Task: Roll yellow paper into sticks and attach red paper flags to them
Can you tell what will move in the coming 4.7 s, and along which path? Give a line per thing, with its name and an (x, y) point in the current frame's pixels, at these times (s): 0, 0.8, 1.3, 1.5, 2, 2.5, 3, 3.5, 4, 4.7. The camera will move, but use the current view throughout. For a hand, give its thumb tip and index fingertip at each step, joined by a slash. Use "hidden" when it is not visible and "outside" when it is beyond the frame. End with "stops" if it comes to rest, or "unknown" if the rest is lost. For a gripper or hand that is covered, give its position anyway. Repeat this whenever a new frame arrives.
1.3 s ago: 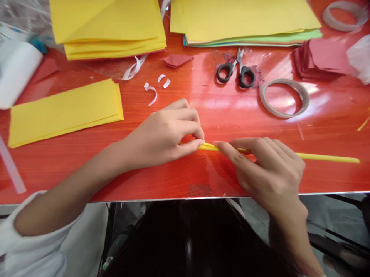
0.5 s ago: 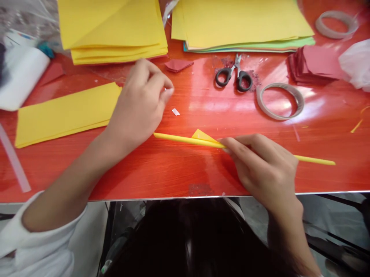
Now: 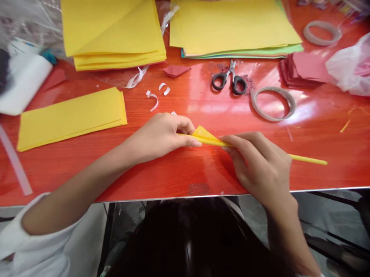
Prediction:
rolled yellow paper sheet: (234, 145) (227, 142) (222, 142) (220, 143) (222, 143) (221, 144) (220, 144) (220, 147) (227, 129) (243, 129)
left hand: (201, 142)/(192, 142) (199, 138)/(196, 140) (195, 136)/(197, 139) (197, 137)/(204, 136) (198, 138)/(206, 141) (197, 142)/(205, 144) (199, 145)/(202, 142) (200, 148)/(200, 147) (188, 122)/(189, 123) (191, 124)/(191, 121)
right hand: (230, 149)/(222, 140) (226, 145)/(226, 140) (228, 144)/(229, 144) (224, 147)/(226, 142) (230, 145)/(227, 143) (228, 147)/(226, 144) (226, 147)/(226, 148) (230, 144)/(232, 153) (263, 136)/(259, 132) (304, 134)/(311, 124)

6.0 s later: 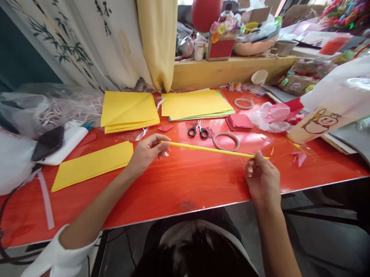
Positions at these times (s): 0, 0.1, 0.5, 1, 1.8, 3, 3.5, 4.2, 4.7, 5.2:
rolled yellow paper sheet: (213, 150) (213, 151) (220, 158) (224, 170) (223, 170) (221, 172) (213, 166) (188, 165) (181, 164) (177, 159)
left hand: (169, 143)/(169, 143) (169, 143)/(169, 143) (177, 156)/(177, 155) (187, 173)/(187, 170) (186, 170)/(186, 174) (185, 164)/(185, 171) (186, 164)/(186, 166) (167, 145)/(167, 148) (173, 152)/(171, 150) (168, 144)/(166, 145)
right hand: (258, 153)/(254, 159) (257, 153)/(254, 163) (239, 158)/(231, 158) (204, 166)/(204, 169) (199, 168)/(202, 175) (196, 173)/(200, 175) (207, 164)/(200, 165) (222, 161)/(218, 170) (185, 180)/(181, 159) (179, 181)/(180, 163)

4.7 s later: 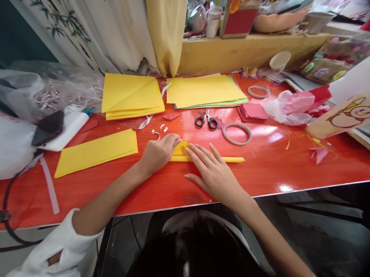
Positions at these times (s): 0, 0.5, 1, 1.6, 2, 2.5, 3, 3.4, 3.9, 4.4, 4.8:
rolled yellow paper sheet: (188, 155) (184, 149) (183, 161) (181, 162) (180, 161) (178, 155) (177, 154) (174, 153) (188, 172) (194, 168) (193, 170)
left hand: (179, 142)/(177, 141) (174, 133)/(172, 134) (171, 131)/(169, 132) (158, 121)/(158, 124) (151, 119)/(151, 122) (147, 117)/(147, 121) (145, 117)/(144, 120) (146, 117)/(144, 117) (199, 196)/(206, 186) (184, 194)/(200, 186) (184, 198)/(199, 193)
right hand: (191, 173)/(189, 151) (185, 173)/(186, 155) (190, 185)/(188, 177) (191, 195)/(190, 182) (200, 192)/(202, 189) (210, 183)/(213, 181) (218, 178)/(213, 167) (220, 192)/(210, 181) (212, 197)/(205, 189) (209, 204)/(202, 194) (208, 205)/(202, 194)

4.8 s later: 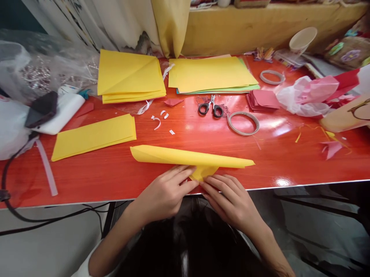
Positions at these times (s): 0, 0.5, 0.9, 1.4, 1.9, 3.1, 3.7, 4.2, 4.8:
rolled yellow paper sheet: (193, 159) (194, 160) (194, 163) (193, 164) (192, 166) (193, 149) (199, 145) stops
left hand: (182, 187)/(198, 183) (188, 187)/(198, 180) (196, 195)/(201, 182) (198, 192)/(201, 185) (202, 199)/(203, 178) (199, 167)/(196, 170) (202, 162)/(199, 162) stops
right hand: (207, 194)/(201, 184) (206, 195)/(200, 185) (211, 195)/(202, 187) (216, 190)/(207, 184) (213, 191)/(204, 183) (211, 174)/(205, 168) (209, 163)/(207, 162) stops

